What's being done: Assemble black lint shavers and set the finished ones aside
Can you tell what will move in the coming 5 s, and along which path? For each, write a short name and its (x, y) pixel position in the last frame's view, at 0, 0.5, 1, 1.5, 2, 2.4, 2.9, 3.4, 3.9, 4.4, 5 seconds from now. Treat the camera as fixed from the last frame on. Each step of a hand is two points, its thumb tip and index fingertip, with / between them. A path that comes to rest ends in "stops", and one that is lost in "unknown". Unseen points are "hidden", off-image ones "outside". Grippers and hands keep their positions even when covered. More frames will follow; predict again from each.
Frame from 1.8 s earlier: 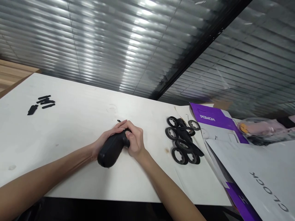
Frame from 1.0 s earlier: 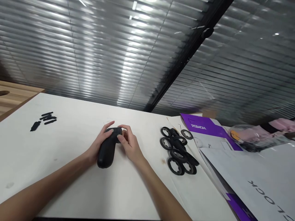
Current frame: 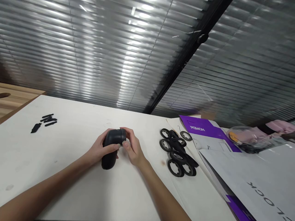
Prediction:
black lint shaver: (112, 144) (111, 139) (110, 140) (110, 140) (109, 139) (112, 139) (114, 137) (116, 134) (120, 138) (123, 146) (127, 154)
smoky translucent lint container: hidden hidden hidden hidden hidden hidden (122, 146) (125, 134) (127, 133) (129, 136) (134, 144)
left hand: (120, 144)/(119, 135) (118, 148)/(115, 132) (117, 146)/(117, 131) (118, 141)/(117, 130) (117, 142)/(115, 129) (117, 137)/(117, 132) (114, 136)/(114, 130) (117, 143)/(110, 129) (120, 145)/(120, 131) (126, 162)/(120, 131) (126, 172)/(127, 139)
right hand: (123, 141)/(119, 129) (122, 139)/(115, 134) (121, 142)/(118, 129) (122, 136)/(118, 128) (121, 133)/(117, 130) (122, 130)/(118, 128) (126, 128)/(120, 128) (126, 127)/(125, 130) (129, 126)/(126, 127) (130, 127)/(127, 127) (144, 127)/(132, 135)

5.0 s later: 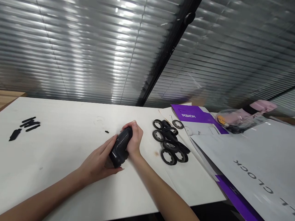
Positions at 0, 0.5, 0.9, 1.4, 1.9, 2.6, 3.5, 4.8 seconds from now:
black lint shaver: (120, 149) (119, 152) (117, 150) (115, 138) (116, 139) (109, 130) stops
smoky translucent lint container: (125, 138) (127, 139) (130, 135) (143, 132) (141, 128) (135, 115) (130, 118) (130, 119)
left hand: (120, 167)/(119, 134) (120, 167)/(120, 137) (118, 161)/(119, 134) (115, 149)/(110, 129) (116, 148)/(112, 131) (108, 134)/(105, 125) stops
right hand: (134, 120)/(124, 129) (133, 118)/(124, 131) (138, 115)/(131, 127) (149, 115)/(144, 128) (147, 113)/(141, 123) (134, 117)/(134, 111) (127, 117)/(129, 114) (128, 122)/(128, 119)

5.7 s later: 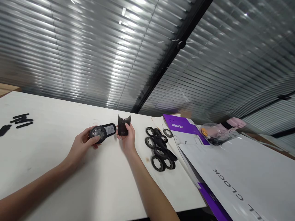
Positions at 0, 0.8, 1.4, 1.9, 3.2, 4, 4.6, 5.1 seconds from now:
left hand: (100, 135)/(99, 129) (100, 134)/(100, 130) (101, 133)/(99, 131) (101, 133)/(99, 132) (100, 132)/(99, 135) stops
right hand: (125, 123)/(122, 125) (123, 125)/(121, 126) (122, 126)/(121, 127) (122, 125)/(122, 127) (121, 132)/(118, 130) (122, 133)/(118, 130) (124, 131)/(121, 130) (124, 130)/(121, 131)

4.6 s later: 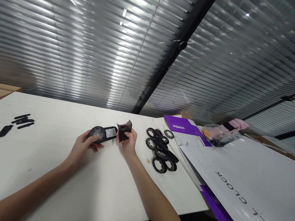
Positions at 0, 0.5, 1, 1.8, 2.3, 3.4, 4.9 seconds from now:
left hand: (100, 133)/(100, 135) (100, 133)/(98, 136) (100, 134)/(99, 136) (100, 133)/(97, 137) (99, 133)/(100, 131) (95, 141)/(99, 135) (94, 127)/(100, 134)
right hand: (125, 132)/(121, 131) (125, 131)/(121, 131) (125, 132)/(121, 132) (123, 132)/(120, 131) (124, 132)/(120, 131) (122, 134)/(118, 133) (133, 119)/(124, 126)

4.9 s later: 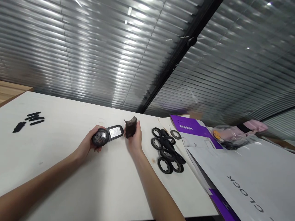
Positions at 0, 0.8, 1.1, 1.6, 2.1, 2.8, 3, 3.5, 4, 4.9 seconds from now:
black lint shaver: (107, 135) (106, 135) (105, 136) (105, 136) (106, 136) (106, 134) (107, 133) (108, 138) (113, 146) (113, 147)
smoky translucent lint container: (130, 127) (124, 124) (120, 130) (117, 135) (115, 135) (115, 133) (115, 134) (119, 142) (124, 147) (124, 148)
left hand: (99, 126)/(105, 133) (97, 122)/(104, 132) (99, 124)/(104, 129) (101, 123)/(109, 131) (103, 125)/(109, 130) (105, 130)/(107, 124) (106, 135)/(108, 126) (110, 145)/(110, 130) (110, 161)/(118, 137) (114, 167)/(118, 133)
right hand: (138, 118)/(128, 125) (130, 120)/(128, 122) (116, 132)/(119, 123) (109, 140)/(113, 131) (117, 132)/(113, 127) (119, 128)/(115, 122) (118, 131)/(115, 123) (125, 132)/(116, 131) (144, 129)/(124, 139) (142, 138)/(120, 139)

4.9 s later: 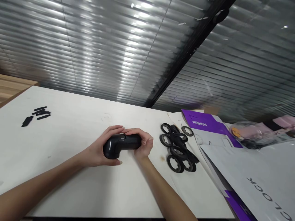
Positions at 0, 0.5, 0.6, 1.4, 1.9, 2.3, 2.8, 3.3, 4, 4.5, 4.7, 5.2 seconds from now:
black lint shaver: (119, 144) (118, 143) (118, 143) (115, 136) (115, 135) (115, 135) (116, 134) (115, 134) (116, 137) stops
black battery cover: hidden hidden hidden (124, 130) (124, 131) (128, 129) (132, 125) (132, 125) (127, 133) (127, 133) (127, 133) (125, 134)
left hand: (121, 163)/(125, 129) (117, 160)/(121, 124) (117, 160)/(121, 123) (114, 141)/(120, 124) (107, 139)/(117, 123) (107, 138)/(118, 122) (107, 139)/(118, 125) (107, 138)/(118, 122) (109, 141)/(118, 122) stops
right hand: (152, 135)/(126, 136) (143, 136)/(118, 133) (142, 135)/(118, 131) (127, 121)/(124, 130) (122, 125)/(127, 133) (126, 122)/(127, 131) (132, 120)/(129, 118) (132, 125)/(128, 116) (124, 129)/(119, 126) (126, 125)/(122, 126) (123, 127)/(119, 123) (120, 129)/(118, 129)

